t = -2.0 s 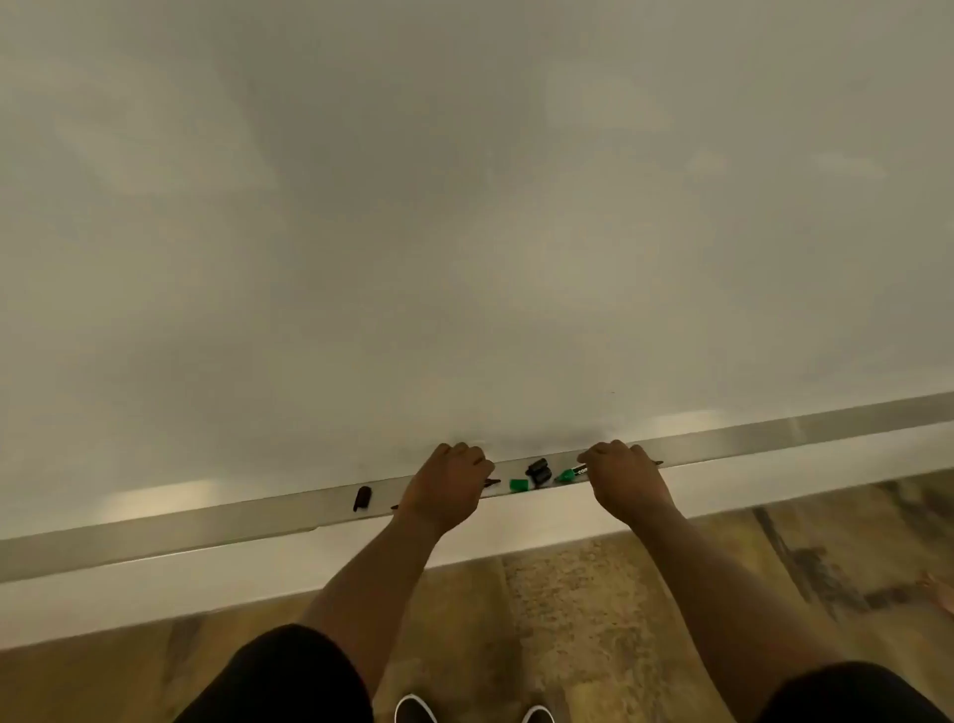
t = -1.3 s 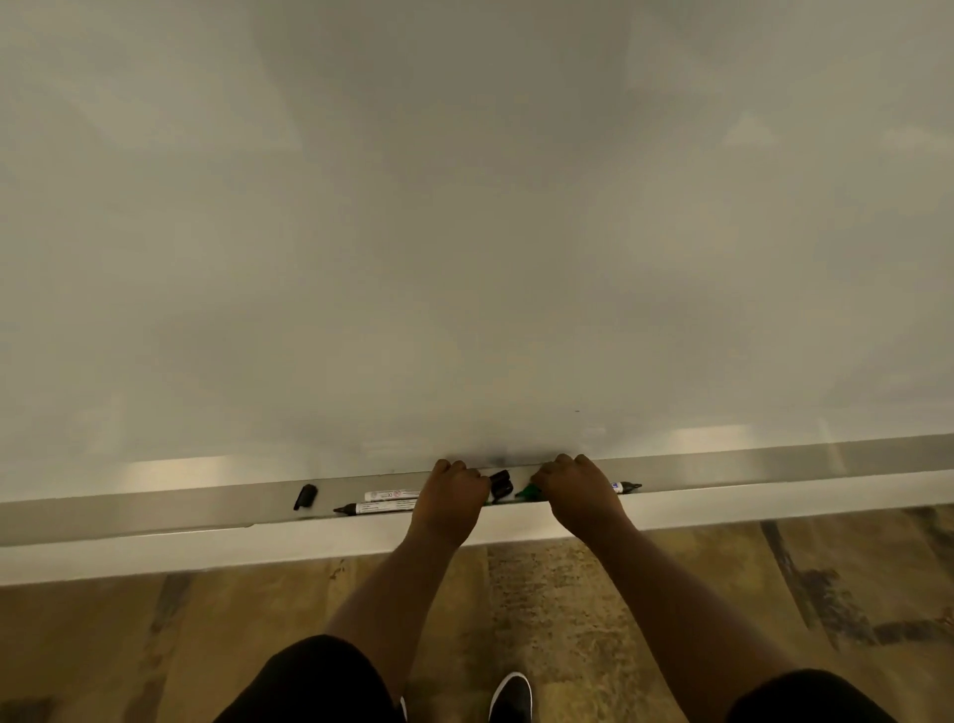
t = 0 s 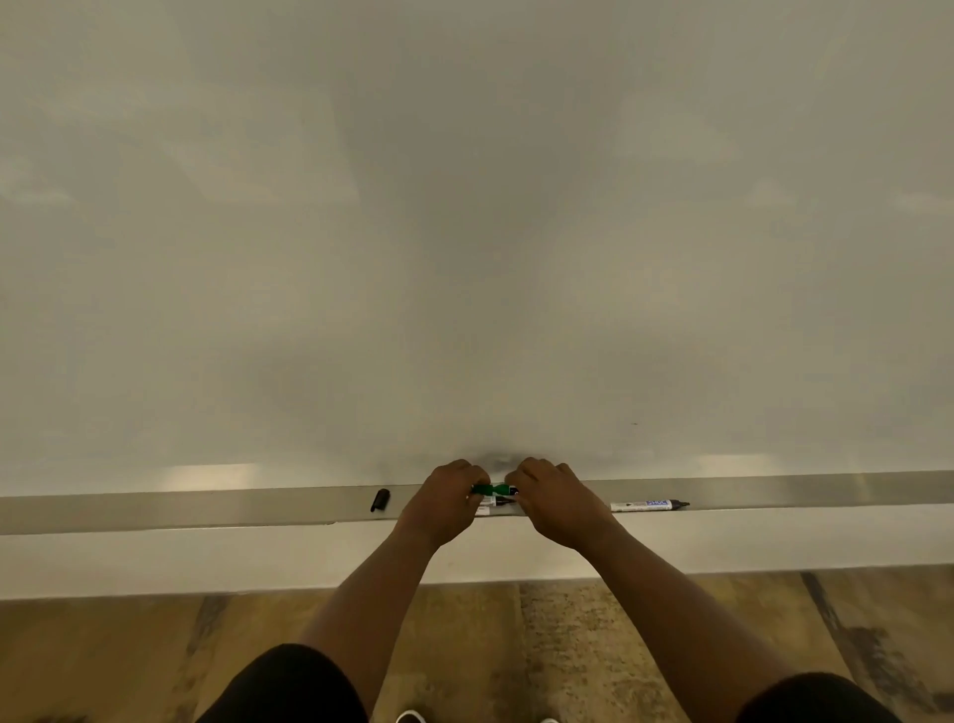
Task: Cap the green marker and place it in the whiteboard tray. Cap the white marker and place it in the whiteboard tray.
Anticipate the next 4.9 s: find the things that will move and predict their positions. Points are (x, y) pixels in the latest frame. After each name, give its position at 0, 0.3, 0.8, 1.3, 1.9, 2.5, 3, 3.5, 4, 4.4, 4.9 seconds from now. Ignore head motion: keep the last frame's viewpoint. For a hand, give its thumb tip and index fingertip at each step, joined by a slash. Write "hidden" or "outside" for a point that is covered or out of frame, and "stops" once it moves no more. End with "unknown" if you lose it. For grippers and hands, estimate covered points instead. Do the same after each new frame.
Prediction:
green marker: (508, 489) (493, 485) (485, 482) (474, 481) (472, 491) (480, 502) stops
green marker cap: (481, 489) (471, 484) (450, 482) (445, 480) (449, 494) (453, 500) stops
white marker with black tip: (489, 502) (489, 502) (489, 502) (489, 502) (489, 502) (451, 491) (473, 471) (497, 470) (493, 484) (477, 501) (462, 487)
black marker cap: (380, 499) (380, 499) (380, 499) (380, 499) (390, 500) (401, 501) (416, 497) (443, 486) (451, 484) (448, 487) (441, 482)
left hand: (479, 493)/(485, 487) (470, 491)/(475, 486) (447, 488)/(454, 485) (434, 486)/(450, 478) (378, 496)/(391, 500) (397, 504)/(404, 502) (419, 503)/(421, 496) (434, 484)/(437, 480) (444, 484)/(447, 481) (437, 483)/(438, 482) (429, 485)/(428, 480)
right hand: (526, 493)/(509, 476) (498, 487)/(488, 477) (501, 478)/(498, 487) (495, 475)/(497, 495) (503, 497)/(493, 482) (501, 503)/(485, 493) (491, 494)/(493, 487) (482, 482)/(486, 474) (479, 489)/(478, 478) (481, 498)/(475, 493) (464, 482)/(470, 497)

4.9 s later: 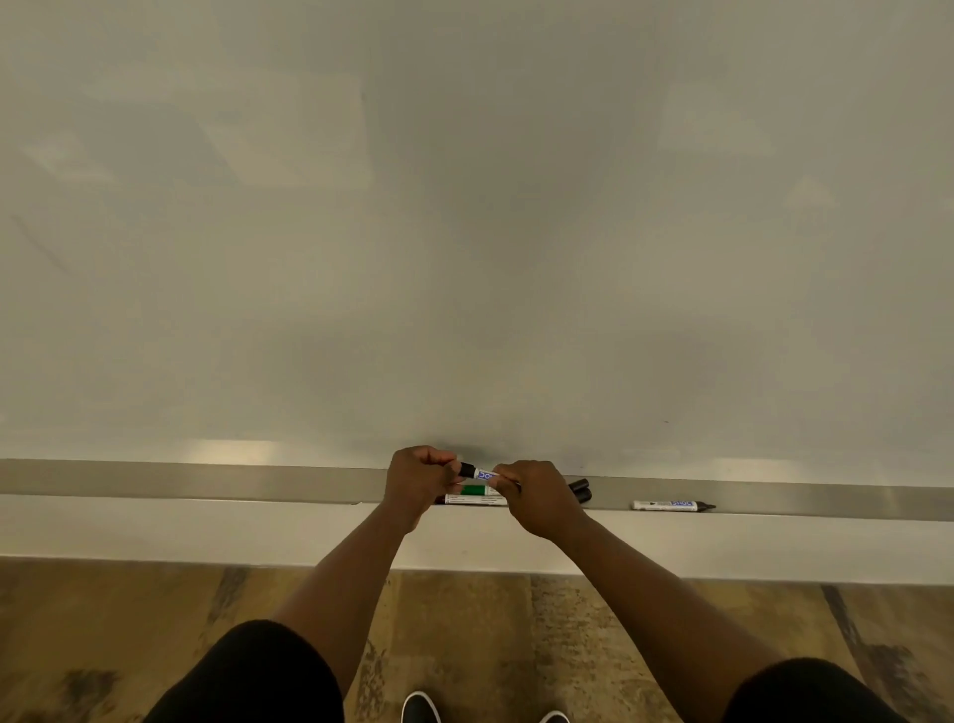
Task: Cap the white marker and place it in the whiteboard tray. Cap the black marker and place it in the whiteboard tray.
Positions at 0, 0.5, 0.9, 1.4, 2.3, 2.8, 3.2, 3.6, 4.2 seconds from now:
white marker with black tip: (489, 476) (494, 477) (511, 477) stops
white marker with black tip: (473, 499) (473, 499) (474, 501) (478, 491) (512, 473) (506, 457) (500, 462) (509, 460) (518, 474)
black marker cap: (578, 486) (578, 486) (578, 486) (576, 487) (556, 465) (540, 440) (537, 437) (530, 448) (531, 468)
left hand: (454, 472)/(454, 467) (436, 496)/(436, 486) (442, 501)/(449, 488) (456, 492)/(461, 471) (504, 475)/(503, 465) (518, 464)/(520, 446) (519, 467)/(522, 446) (519, 461)/(517, 461) (522, 480)/(513, 501)
right hand: (490, 471)/(495, 486) (512, 493)/(496, 472) (513, 490)/(497, 470) (575, 497)/(588, 486) (547, 477)/(555, 460) (541, 445)/(546, 431) (534, 444)/(541, 430) (534, 446)/(538, 439) (543, 457)/(537, 464)

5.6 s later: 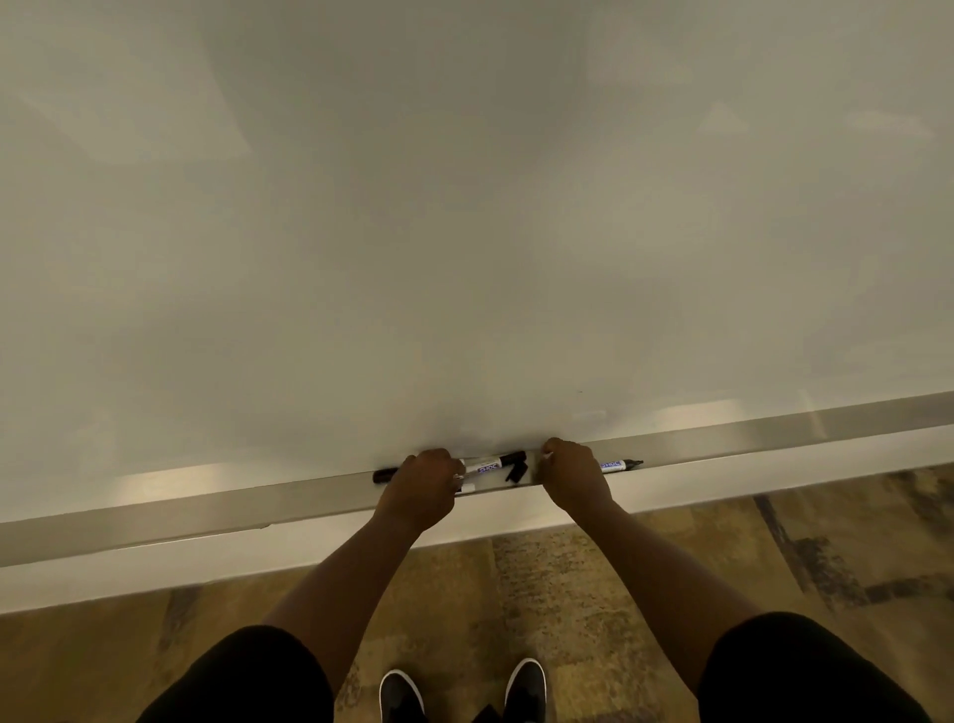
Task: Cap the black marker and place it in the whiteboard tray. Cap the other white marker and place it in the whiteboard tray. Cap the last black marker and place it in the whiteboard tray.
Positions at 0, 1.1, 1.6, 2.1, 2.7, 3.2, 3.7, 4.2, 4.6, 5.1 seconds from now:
white marker with black tip: (481, 468) (464, 480) (464, 480) (464, 480) (464, 480) (464, 480) (464, 480) (464, 480) (498, 469) (510, 466)
white marker with black tip: (614, 467) (566, 468) (519, 461) (487, 474) (450, 482) (431, 493) (448, 488) (528, 475) (550, 476) (559, 476)
black marker cap: (517, 473) (525, 465) (452, 473) (417, 476) (411, 475) (413, 478) (424, 482) (501, 476) (520, 479) (525, 478)
left hand: (454, 478)/(463, 473) (515, 481)/(522, 471) (440, 475)/(444, 469) (409, 482)/(413, 473) (403, 473)/(406, 469) (402, 469)/(409, 474) (416, 485)/(416, 478) (421, 482)/(430, 479) (476, 476)/(491, 464) (488, 474)/(496, 466)
right hand: (554, 462)/(549, 461) (595, 476)/(575, 464) (515, 465)/(517, 448) (493, 477)/(492, 468) (457, 478)/(452, 473) (453, 485)/(448, 495) (465, 479)/(468, 489) (557, 477)/(537, 467) (577, 471)/(555, 465) (575, 473)/(557, 462)

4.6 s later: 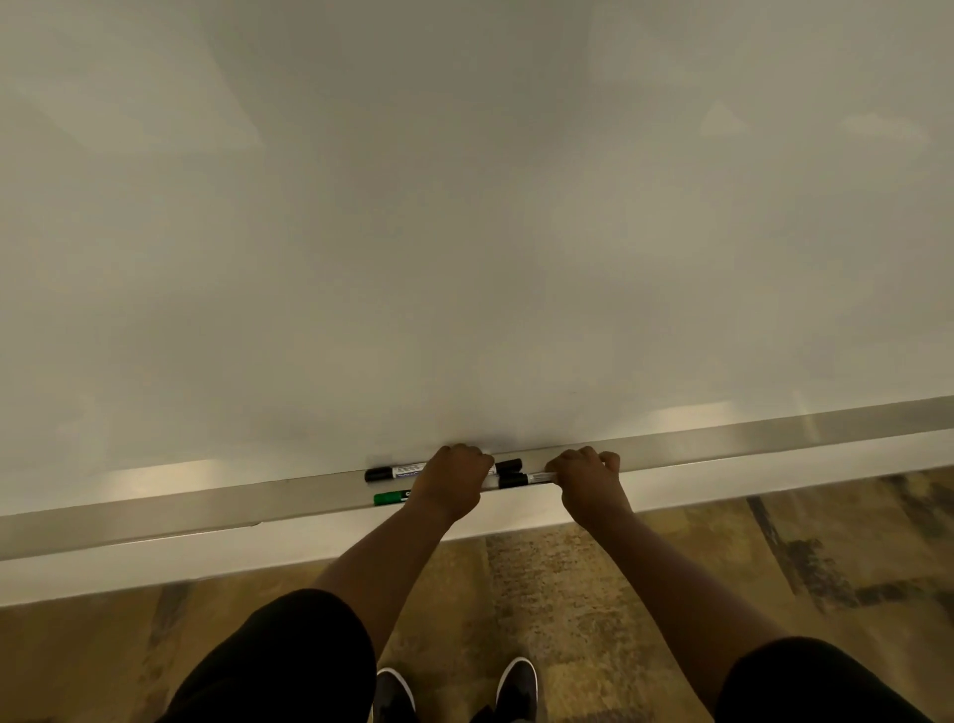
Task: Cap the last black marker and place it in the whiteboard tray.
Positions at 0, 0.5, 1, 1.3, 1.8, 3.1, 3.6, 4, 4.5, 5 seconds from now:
green marker: (405, 495) (405, 495) (405, 495) (405, 495) (405, 495) (405, 495) (405, 495) (423, 493) stops
white marker with black tip: (410, 468) (410, 468) (410, 468) (410, 468) (410, 468) (394, 477) (406, 488) (418, 486) stops
black marker cap: (379, 474) (379, 474) (379, 474) (379, 474) (379, 474) (382, 477) (390, 483) (395, 483) stops
white marker with black tip: (490, 470) (503, 467) (512, 460) (503, 461) (514, 459) (544, 467) (544, 467) (524, 469) (512, 471) (508, 472)
black marker cap: (508, 465) (517, 464) (516, 445) (487, 452) (488, 461) hidden hidden (495, 472) (482, 473) (478, 475)
white marker with black tip: (543, 477) (553, 477) (540, 481) (530, 484) (530, 484) (530, 484) (530, 484) (516, 485) (506, 485) (500, 487)
black marker cap: (513, 480) (518, 479) (507, 482) (507, 482) (507, 482) hidden hidden (499, 483) (486, 484) (483, 485)
left hand: (468, 476)/(484, 464) (480, 474)/(488, 467) (497, 461)/(502, 440) (496, 462)/(489, 453) (481, 468)/(483, 458) (366, 486)/(382, 478) (387, 491)/(391, 483) (393, 493)/(397, 487) stops
right hand: (570, 472)/(548, 466) (568, 474)/(551, 463) (526, 465)/(519, 440) (524, 455)/(514, 444) (543, 466)/(519, 455) (469, 483)/(447, 461) (477, 484)/(462, 469) (545, 471)/(525, 461) (512, 471)/(516, 468) (505, 474)/(512, 467)

